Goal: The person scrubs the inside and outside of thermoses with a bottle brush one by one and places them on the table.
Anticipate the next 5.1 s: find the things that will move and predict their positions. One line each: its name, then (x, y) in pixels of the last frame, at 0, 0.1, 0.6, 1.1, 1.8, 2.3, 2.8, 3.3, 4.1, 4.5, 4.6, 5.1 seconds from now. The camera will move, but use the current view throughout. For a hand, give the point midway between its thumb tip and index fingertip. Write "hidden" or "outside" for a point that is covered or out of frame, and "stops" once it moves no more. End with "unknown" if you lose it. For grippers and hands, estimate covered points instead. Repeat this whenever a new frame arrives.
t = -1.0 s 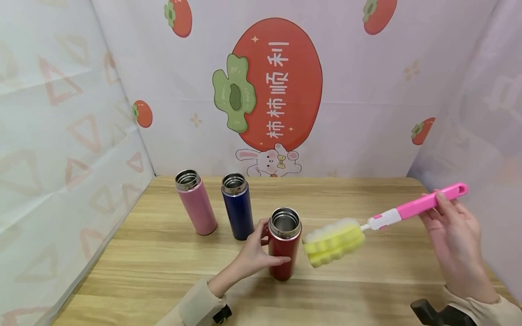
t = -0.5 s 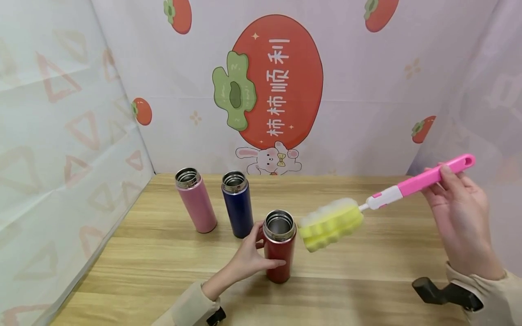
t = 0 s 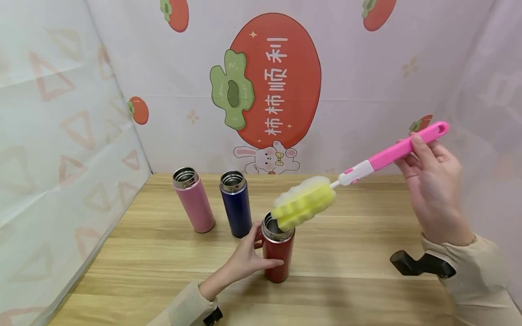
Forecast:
red thermos: (277, 249) (277, 249) (277, 250) (278, 251) (278, 251) (278, 251) (278, 250) (278, 250) (267, 248) (261, 249) (259, 250) (249, 253)
pink-handled sponge bottle brush: (360, 171) (353, 170) (329, 151) (292, 153) (277, 178) (279, 189) (281, 206) (282, 229) (299, 231) (299, 234) (301, 234) (331, 229)
left hand: (277, 242) (277, 243) (277, 243) (276, 242) (277, 242) (277, 242) (277, 243) (277, 243) (275, 248) (271, 250) (268, 251) (261, 256)
right hand: (414, 133) (410, 130) (362, 91) (296, 95) (272, 133) (273, 148) (275, 173) (280, 201) (330, 214) (344, 217) (351, 215) (388, 210)

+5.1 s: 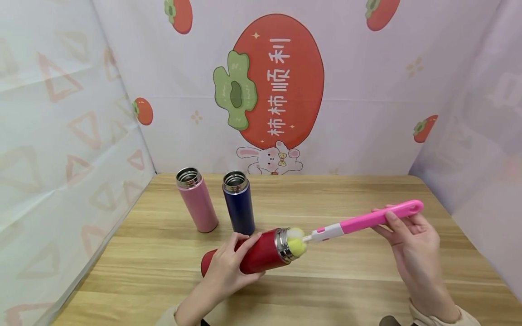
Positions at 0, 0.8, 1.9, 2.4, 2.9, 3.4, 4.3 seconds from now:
red thermos: (250, 254) (249, 252) (266, 250) (264, 249) (259, 249) (257, 249) (249, 251)
pink-handled sponge bottle brush: (333, 230) (347, 225) (308, 235) (305, 235) (316, 230) (331, 227) (333, 225)
left hand: (263, 256) (263, 253) (277, 251) (277, 249) (273, 249) (269, 251) (264, 251)
right hand: (390, 212) (409, 205) (346, 220) (342, 219) (368, 209) (391, 205) (390, 204)

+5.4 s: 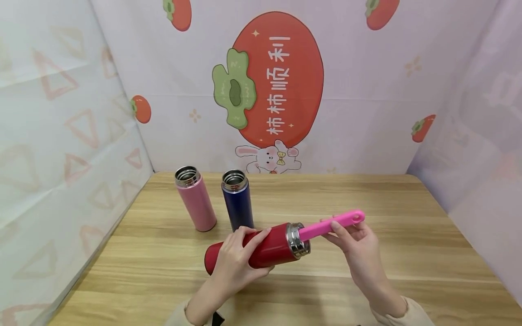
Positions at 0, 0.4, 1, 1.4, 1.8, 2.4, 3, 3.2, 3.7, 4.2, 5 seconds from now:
red thermos: (259, 248) (256, 248) (247, 246) (243, 247) (246, 247) (248, 246) (259, 247) (260, 247) (254, 247) (252, 250) (244, 251)
pink-handled sponge bottle brush: (302, 235) (299, 235) (319, 229) (330, 226) (330, 225) (319, 228) (302, 237) (303, 236) (315, 232) (324, 232) (339, 229)
left hand: (272, 250) (269, 251) (259, 249) (256, 248) (260, 248) (262, 247) (272, 249) (272, 249) (267, 249) (263, 252) (257, 253)
right hand: (337, 224) (344, 221) (376, 214) (389, 210) (388, 208) (375, 211) (338, 225) (344, 224) (371, 216) (383, 215) (400, 212)

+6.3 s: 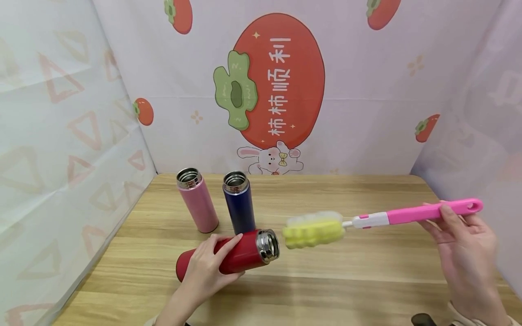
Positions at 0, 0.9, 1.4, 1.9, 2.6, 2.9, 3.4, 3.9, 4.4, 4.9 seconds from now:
red thermos: (228, 256) (241, 259) (241, 257) (238, 252) (237, 252) (238, 254) (241, 259) (243, 260) (242, 259) (238, 256)
pink-handled sponge bottle brush: (378, 219) (350, 213) (351, 214) (352, 231) (361, 239) (364, 231) (360, 219) (357, 215) (356, 218) (359, 233)
left hand: (243, 257) (253, 261) (255, 257) (252, 251) (248, 252) (250, 255) (254, 261) (257, 262) (256, 260) (253, 255)
right hand: (441, 206) (413, 204) (414, 205) (414, 211) (418, 215) (421, 212) (421, 207) (420, 206) (421, 207) (422, 212)

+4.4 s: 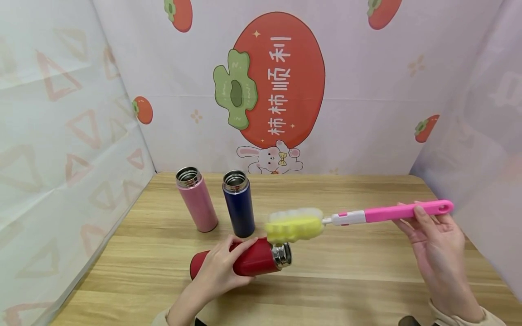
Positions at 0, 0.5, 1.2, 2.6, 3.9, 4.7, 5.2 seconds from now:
red thermos: (241, 259) (238, 255) (241, 250) (267, 249) (269, 237) (271, 245) (271, 252)
pink-handled sponge bottle brush: (356, 217) (359, 232) (365, 233) (353, 184) (334, 233) (337, 214) (346, 190)
left hand: (256, 260) (253, 255) (248, 243) (258, 219) (257, 207) (260, 214) (261, 219)
right hand: (422, 207) (422, 211) (425, 212) (407, 166) (369, 199) (379, 185) (395, 169)

